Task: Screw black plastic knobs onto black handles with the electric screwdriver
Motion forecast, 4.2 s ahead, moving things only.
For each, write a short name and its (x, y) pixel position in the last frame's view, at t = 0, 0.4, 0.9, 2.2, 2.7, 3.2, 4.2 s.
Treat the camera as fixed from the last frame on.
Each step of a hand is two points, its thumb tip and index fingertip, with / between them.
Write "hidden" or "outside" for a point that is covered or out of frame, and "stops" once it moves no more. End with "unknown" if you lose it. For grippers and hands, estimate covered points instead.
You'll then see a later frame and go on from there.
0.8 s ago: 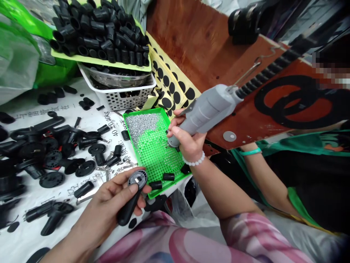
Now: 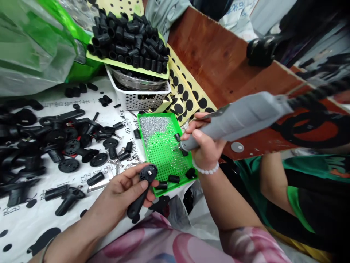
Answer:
gray electric screwdriver: (238, 121) hidden (213, 155) hidden hidden (216, 72) (216, 72)
black handle with attached knob: (141, 192) (141, 188) (143, 188) (110, 167) outside hidden hidden
left hand: (150, 180)/(151, 166) (150, 177)/(150, 162) (151, 178)/(151, 162) (100, 179)/(109, 156) unknown

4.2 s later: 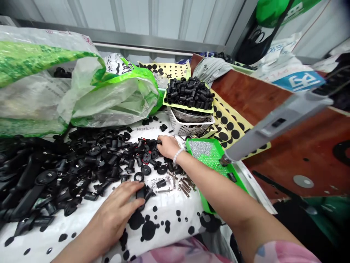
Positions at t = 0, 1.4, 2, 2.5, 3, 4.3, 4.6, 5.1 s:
black plastic knob: (159, 144) (178, 194) (181, 205) (173, 193) (169, 187) (169, 193) (166, 191) (171, 185)
left hand: (128, 204)/(144, 200) (171, 200)/(174, 190) (175, 209)/(180, 210) (164, 198)/(172, 189) (164, 187)/(165, 205) (165, 198)/(172, 191) (158, 195)/(160, 182) (146, 182)/(141, 174)
right hand: (155, 143)/(157, 139) (179, 204)/(174, 184) (184, 221)/(178, 196) (170, 204)/(168, 188) (180, 197)/(172, 167) (174, 205)/(163, 180) (174, 189)/(168, 178) (177, 184)/(173, 174)

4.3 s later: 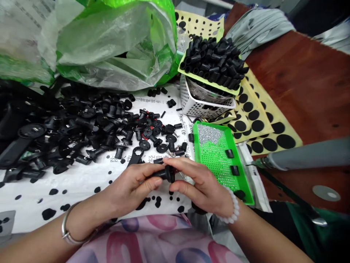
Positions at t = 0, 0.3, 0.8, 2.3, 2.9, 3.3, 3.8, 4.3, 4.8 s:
black handle with ring end: (135, 156) (135, 156) (135, 158) (158, 171) (180, 175) (178, 177) (187, 177) (195, 178) (191, 174)
black plastic knob: (166, 174) (163, 171) (170, 166) (167, 165) (184, 173) (178, 156) (184, 159) (195, 175) (193, 171)
left hand: (161, 178)/(169, 172) (154, 173)/(158, 160) (142, 157)/(138, 148) (167, 173)/(170, 154) (177, 179)/(190, 163) (176, 153)/(182, 150) (182, 156)/(187, 151) (184, 178)/(196, 163) (180, 180)/(202, 158)
right hand: (171, 189)/(163, 160) (173, 171)/(169, 158) (178, 167)/(175, 156) (176, 179)/(176, 159) (191, 178)/(191, 173) unknown

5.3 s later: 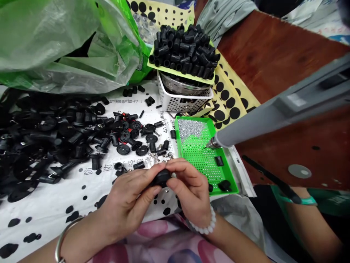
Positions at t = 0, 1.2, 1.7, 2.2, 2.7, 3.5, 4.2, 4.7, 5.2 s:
gray electric screwdriver: (287, 108) (294, 72) (295, 128) (278, 140) (277, 145) outside (326, 150) (321, 148) (308, 161)
black handle with ring end: (156, 181) (148, 183) (163, 193) (164, 192) (163, 191) (169, 194) stops
black plastic knob: (162, 177) (156, 164) (172, 177) (173, 175) (172, 175) (178, 177) (179, 178) (178, 177) (176, 177)
left hand: (155, 184)/(170, 162) (154, 168)/(159, 162) (174, 182)/(174, 176) (174, 182)/(172, 178) (172, 180)/(172, 178) (183, 181)/(179, 174) (185, 179)/(181, 176) (183, 180)/(180, 176) (183, 181)/(173, 196)
right hand: (170, 179)/(167, 170) (228, 107)/(240, 82) (240, 135)/(240, 133) (232, 145)/(234, 146) (229, 147)/(235, 139) (258, 166)/(243, 153) (208, 163)/(219, 163) (207, 162)/(215, 163) (195, 169)/(205, 166)

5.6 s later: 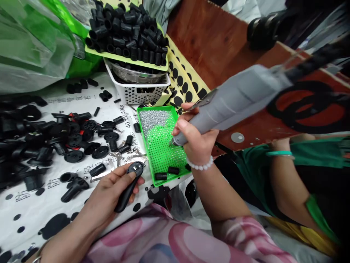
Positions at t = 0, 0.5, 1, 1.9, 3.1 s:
gray electric screwdriver: (230, 104) (214, 114) (228, 109) (179, 122) (175, 131)
right hand: (179, 122)/(184, 110) (180, 125)/(183, 119) (184, 123)/(190, 113) (116, 158)/(113, 140) (122, 161)/(121, 133)

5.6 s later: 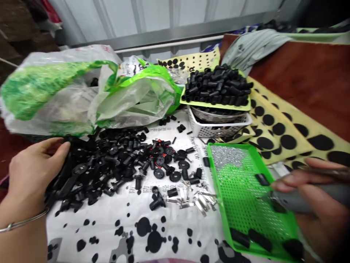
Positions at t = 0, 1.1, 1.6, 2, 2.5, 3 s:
black plastic knob: hidden hidden hidden (162, 139) (193, 206) (195, 222)

